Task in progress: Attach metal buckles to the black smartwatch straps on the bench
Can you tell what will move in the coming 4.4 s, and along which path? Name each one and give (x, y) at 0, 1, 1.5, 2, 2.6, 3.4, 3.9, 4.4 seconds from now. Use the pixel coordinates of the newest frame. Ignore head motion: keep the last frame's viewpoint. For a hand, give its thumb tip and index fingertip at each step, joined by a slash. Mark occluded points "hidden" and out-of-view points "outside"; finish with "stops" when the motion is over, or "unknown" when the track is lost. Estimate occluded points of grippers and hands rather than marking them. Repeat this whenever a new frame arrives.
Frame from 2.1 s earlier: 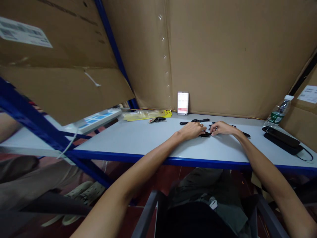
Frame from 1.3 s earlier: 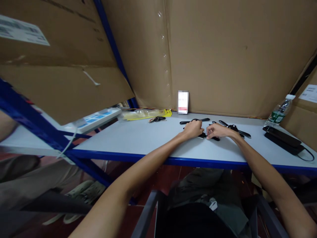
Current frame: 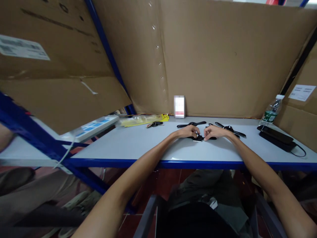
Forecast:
black strap-shaped piece with metal centre: (199, 138) (196, 139) (196, 139) (198, 138) (198, 137) (207, 134) stops
left hand: (198, 137)/(199, 137) (198, 139)/(195, 138) (198, 137)/(197, 139) (199, 133)/(196, 135) (200, 131)/(197, 132) (190, 126)/(192, 124) stops
right hand: (204, 141)/(206, 138) (203, 142)/(205, 139) (202, 141)/(205, 139) (203, 141)/(205, 139) (204, 140)/(205, 138) (228, 122)/(227, 123) (226, 129)/(231, 130) (227, 125)/(230, 128)

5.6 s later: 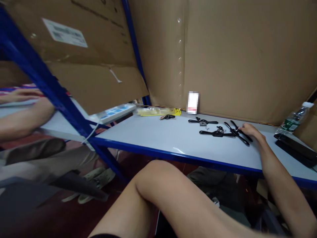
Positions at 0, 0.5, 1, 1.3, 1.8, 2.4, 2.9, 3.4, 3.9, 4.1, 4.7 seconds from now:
black strap-shaped piece with metal centre: (218, 134) (218, 134) (217, 134) (205, 132) (205, 125) hidden hidden hidden hidden hidden hidden
black strap-shaped piece with metal centre: (241, 130) (240, 130) (238, 125) (235, 121) (220, 138) (214, 137) (212, 141) (210, 138) stops

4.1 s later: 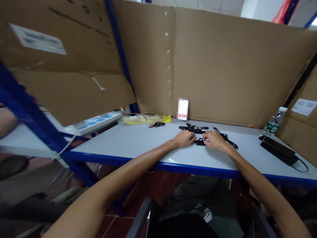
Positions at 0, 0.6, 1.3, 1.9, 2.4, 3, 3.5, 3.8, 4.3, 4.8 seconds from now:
left hand: (195, 137)/(191, 142) (195, 137)/(191, 142) (195, 137)/(191, 142) (194, 137)/(191, 142) (195, 137)/(191, 142) (195, 138)/(190, 142) (206, 137)/(212, 135) (208, 137)/(211, 137) (206, 133)/(208, 135) (208, 142)/(210, 135)
right hand: (206, 141)/(203, 142) (207, 139)/(201, 141) (206, 139)/(200, 141) (206, 138)/(197, 140) (199, 140)/(199, 138) (218, 127)/(219, 130) (222, 134)/(223, 135) (221, 134)/(222, 134) (223, 133)/(224, 133) (223, 135)/(228, 136)

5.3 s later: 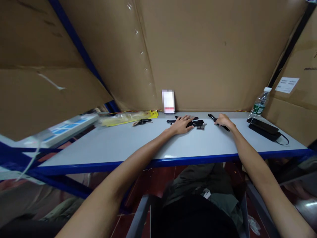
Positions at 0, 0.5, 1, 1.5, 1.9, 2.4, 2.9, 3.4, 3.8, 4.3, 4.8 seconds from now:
black strap-shaped piece with metal centre: (218, 122) (202, 127) (197, 129) stops
left hand: (193, 126)/(195, 118) (188, 115)/(189, 115) (199, 133)/(192, 132) stops
right hand: (215, 123)/(217, 122) (200, 130)/(200, 126) (200, 126)/(201, 127) (200, 128)/(197, 130) (202, 125)/(197, 129) (202, 125)/(198, 128) (201, 125)/(197, 129) (200, 128)/(198, 129) stops

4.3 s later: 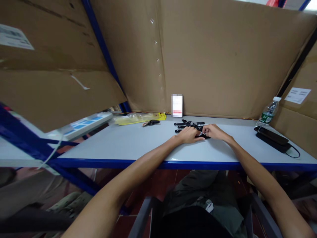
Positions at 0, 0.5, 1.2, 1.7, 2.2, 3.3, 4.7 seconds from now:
left hand: (204, 139)/(195, 139) (204, 139)/(196, 139) (204, 139)/(196, 139) (204, 139)/(196, 139) (204, 139)/(196, 139) (204, 140)/(196, 139) (200, 134)/(199, 132)
right hand: (207, 135)/(203, 135) (206, 135)/(203, 135) (204, 135)/(203, 135) (204, 135)/(203, 135) (204, 136)/(203, 136) (206, 135)/(207, 136) (226, 128)/(224, 127)

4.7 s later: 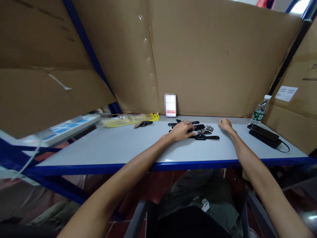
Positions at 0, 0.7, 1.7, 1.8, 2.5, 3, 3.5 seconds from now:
left hand: (195, 133)/(194, 131) (196, 139)/(196, 136) (191, 136)/(194, 137) stops
right hand: (221, 126)/(219, 125) (210, 129)/(213, 129) (199, 134)/(200, 134) (199, 131)/(201, 131) (219, 119)/(219, 120) (216, 114)/(218, 117) (228, 108)/(228, 111)

